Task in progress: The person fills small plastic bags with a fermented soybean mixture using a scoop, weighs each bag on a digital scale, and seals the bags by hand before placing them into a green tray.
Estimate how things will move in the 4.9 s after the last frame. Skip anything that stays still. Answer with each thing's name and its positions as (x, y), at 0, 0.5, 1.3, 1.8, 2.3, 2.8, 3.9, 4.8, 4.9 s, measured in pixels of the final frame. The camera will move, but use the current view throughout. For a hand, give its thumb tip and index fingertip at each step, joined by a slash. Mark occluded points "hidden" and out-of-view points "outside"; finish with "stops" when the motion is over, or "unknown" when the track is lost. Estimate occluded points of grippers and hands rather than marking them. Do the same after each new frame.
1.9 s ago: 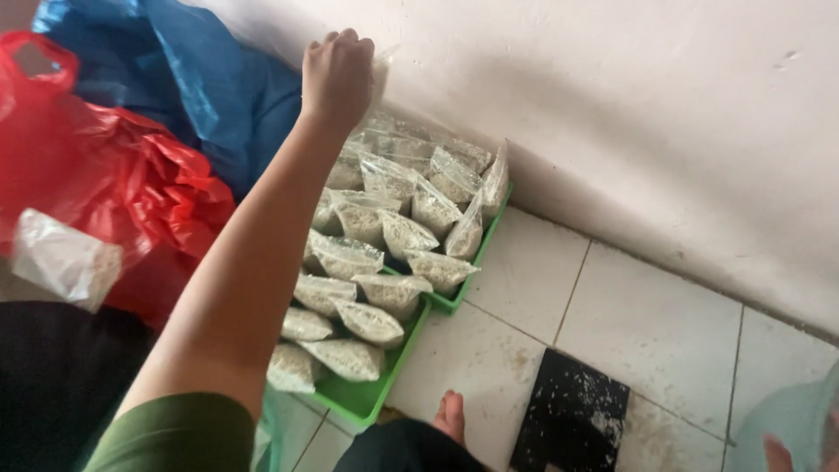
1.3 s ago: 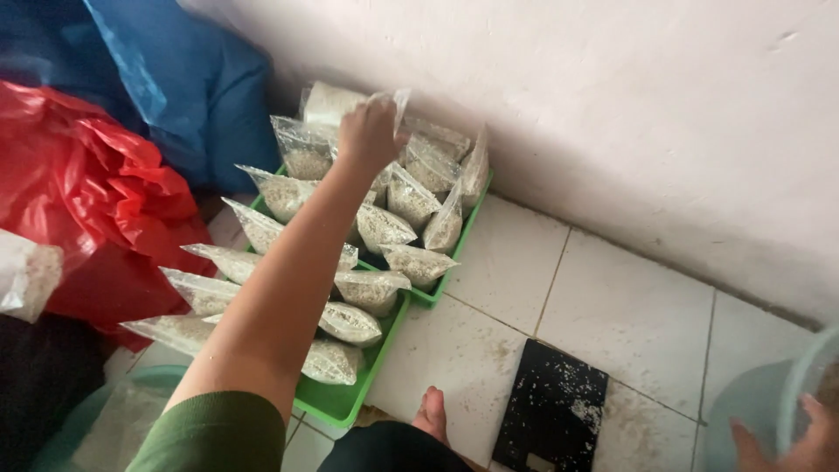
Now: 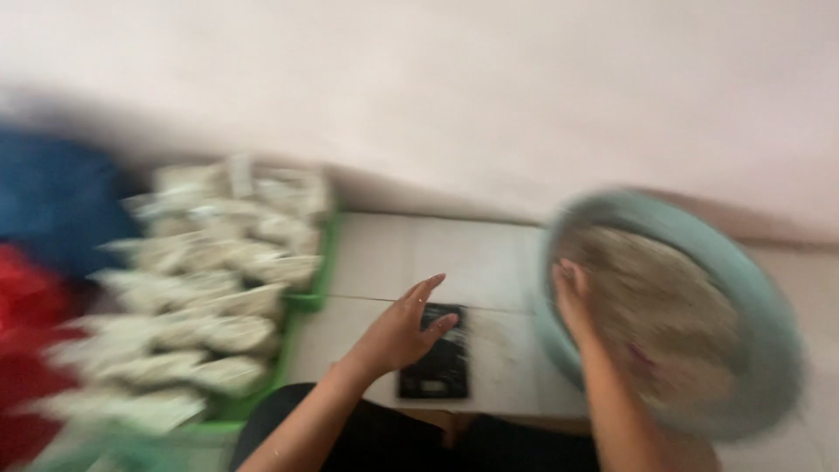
small clear plastic bag: hidden hidden hidden outside outside outside (411, 310) (478, 324) (479, 323)
left hand: (453, 320)/(441, 276) (607, 265)/(596, 268) (103, 464)/(74, 435) outside outside outside (396, 301)/(394, 297) (480, 314)/(468, 310) (482, 316)/(470, 312)
right hand: (561, 269)/(567, 266) (632, 316)/(626, 311) (362, 283)/(353, 259) (189, 353)/(159, 379) (193, 352)/(167, 385) (188, 365)/(170, 389) (467, 360)/(452, 319) (487, 332)/(489, 331) (486, 333)/(486, 330)

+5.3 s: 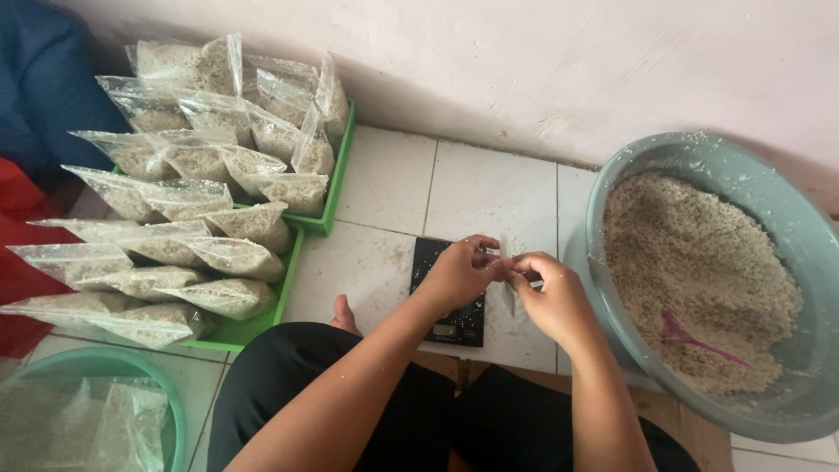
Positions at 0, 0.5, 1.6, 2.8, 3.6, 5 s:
small clear plastic bag: (507, 274) (511, 277) (496, 270) (497, 262) (511, 263) (511, 252)
left hand: (501, 263)/(496, 250) (502, 259)/(500, 242) (496, 274)/(487, 251) (498, 265)/(490, 250) (507, 270)/(499, 251) (504, 290)/(496, 217)
right hand: (513, 274)/(510, 270) (517, 280)/(512, 274) (503, 284)/(504, 282) (499, 274)/(500, 261) (526, 268)/(519, 257) (510, 257)/(523, 256)

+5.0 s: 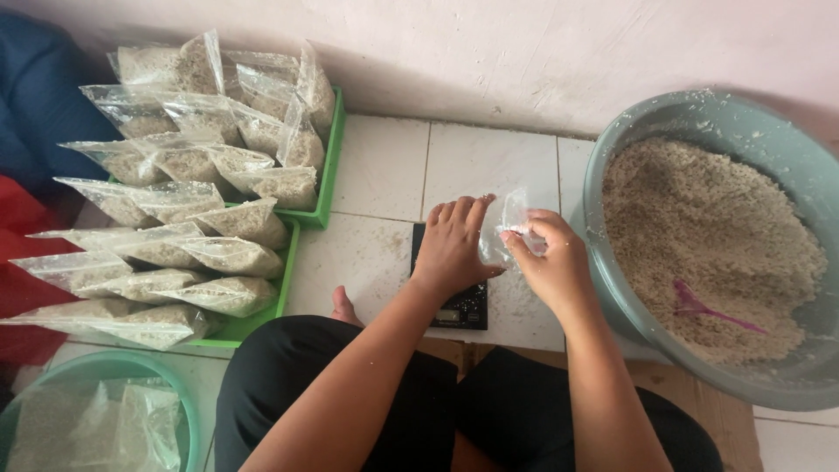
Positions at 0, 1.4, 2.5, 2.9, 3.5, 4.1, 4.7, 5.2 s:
small clear plastic bag: (506, 232) (524, 265) (557, 261) (564, 262) (578, 270) (610, 268) (601, 262) (593, 252)
purple plastic scoop: (697, 307) (722, 299) (740, 276) (719, 279) (691, 275) (724, 254) (663, 244) (647, 227)
left hand: (502, 272)/(489, 197) (526, 299)/(527, 235) (572, 306)/(554, 226) (565, 303)/(563, 229) (591, 322)/(574, 240) (618, 308)/(605, 234) (611, 303)/(595, 221) (603, 292)/(576, 216)
right hand: (504, 237)/(518, 235) (719, 306)/(722, 297) (762, 298)/(757, 313) (720, 288)/(728, 306) (709, 286)/(701, 307) (749, 272)/(786, 306) (692, 250)/(713, 273) (686, 253)/(707, 279)

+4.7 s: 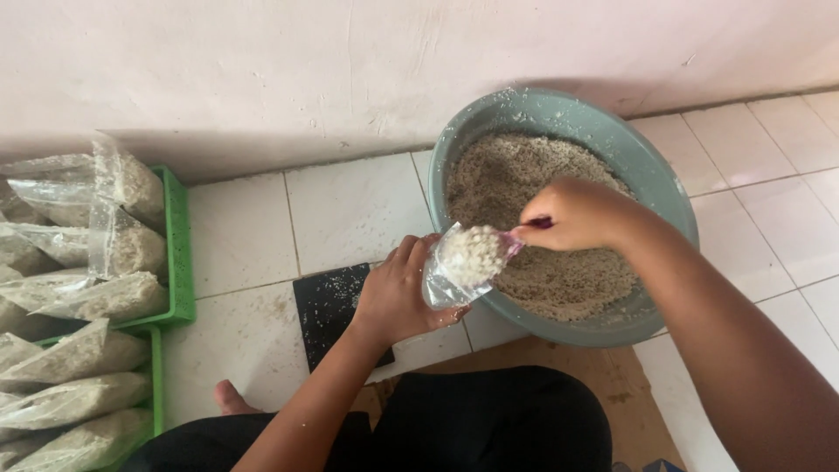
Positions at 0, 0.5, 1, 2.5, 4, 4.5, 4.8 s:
small clear plastic bag: (452, 275) (446, 266) (473, 281) (472, 271) (459, 263) (461, 272) (458, 273)
purple plastic scoop: (492, 246) (466, 241) (584, 209) (566, 163) (543, 267) (546, 230) (514, 235)
left hand: (469, 311)/(438, 238) (463, 301)/(424, 236) (490, 320)/(458, 244) (490, 304)/(462, 236) (470, 301)/(447, 239) (472, 309)/(450, 245) (471, 310)/(447, 243)
right hand: (522, 239)/(544, 254) (512, 248)/(533, 265) (616, 223)/(636, 248) (585, 172)/(595, 176) (564, 261)/(569, 276) (590, 233)/(583, 242) (555, 226)/(561, 241)

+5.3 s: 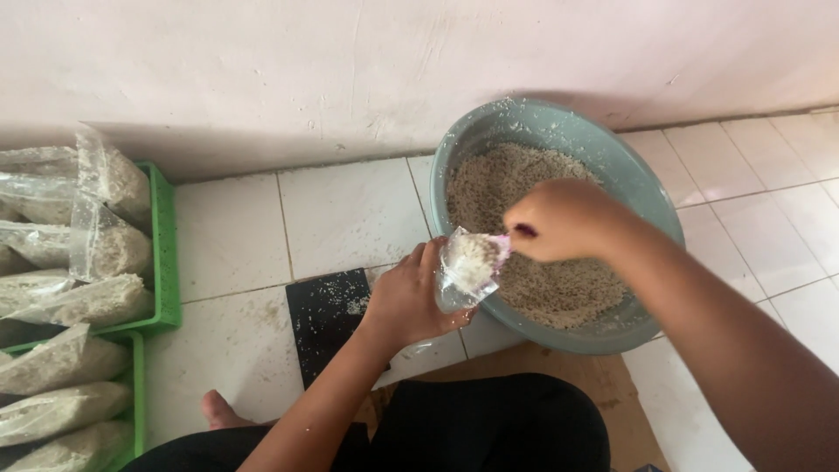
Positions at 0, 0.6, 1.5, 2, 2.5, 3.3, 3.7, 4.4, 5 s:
small clear plastic bag: (463, 275) (449, 265) (460, 263) (461, 271) (460, 276) (446, 270) (448, 264) (451, 264) (457, 275)
purple plastic scoop: (485, 254) (523, 217) (542, 289) (547, 260) (515, 236) (449, 257) (552, 203) (502, 267) (533, 238)
left hand: (475, 314)/(445, 243) (462, 300)/(428, 236) (469, 307)/(440, 235) (470, 313)/(442, 244) (471, 315)/(441, 246) (466, 305)/(427, 239) (462, 300)/(424, 233) (461, 306)/(429, 238) (467, 312)/(436, 246)
right hand: (517, 237)/(541, 253) (577, 212)/(587, 237) (551, 279)/(559, 286) (576, 262)/(579, 270) (557, 233)/(559, 243) (498, 247)/(511, 268) (591, 202)/(606, 228) (521, 265)/(526, 274) (569, 241)/(574, 255)

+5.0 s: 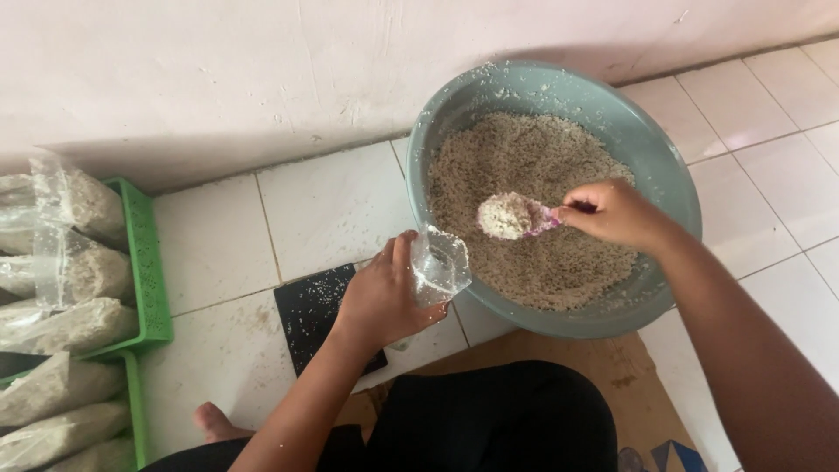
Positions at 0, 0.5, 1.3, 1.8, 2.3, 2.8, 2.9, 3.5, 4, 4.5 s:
small clear plastic bag: (438, 267) (434, 267) (425, 255) (433, 263) (440, 264) (431, 264) (428, 262) (425, 262) (402, 265) (397, 289)
purple plastic scoop: (523, 218) (460, 233) (519, 215) (507, 256) (534, 231) (466, 236) (447, 242) (525, 246) (486, 287) (486, 287)
left hand: (452, 307)/(414, 238) (451, 302)/(407, 241) (443, 299)/(397, 235) (445, 306)/(409, 237) (449, 308)/(415, 238) (445, 305)/(406, 237) (443, 300)/(403, 234) (434, 303)/(403, 237) (419, 296)/(392, 241) (411, 324)/(390, 261)
right hand: (562, 218)/(569, 232) (500, 215)/(515, 232) (557, 225)/(566, 233) (531, 256)/(539, 265) (570, 234)/(576, 248) (517, 232)/(519, 241) (500, 241)/(501, 249) (561, 251)/(568, 256) (470, 238)/(480, 231) (420, 278)/(429, 280)

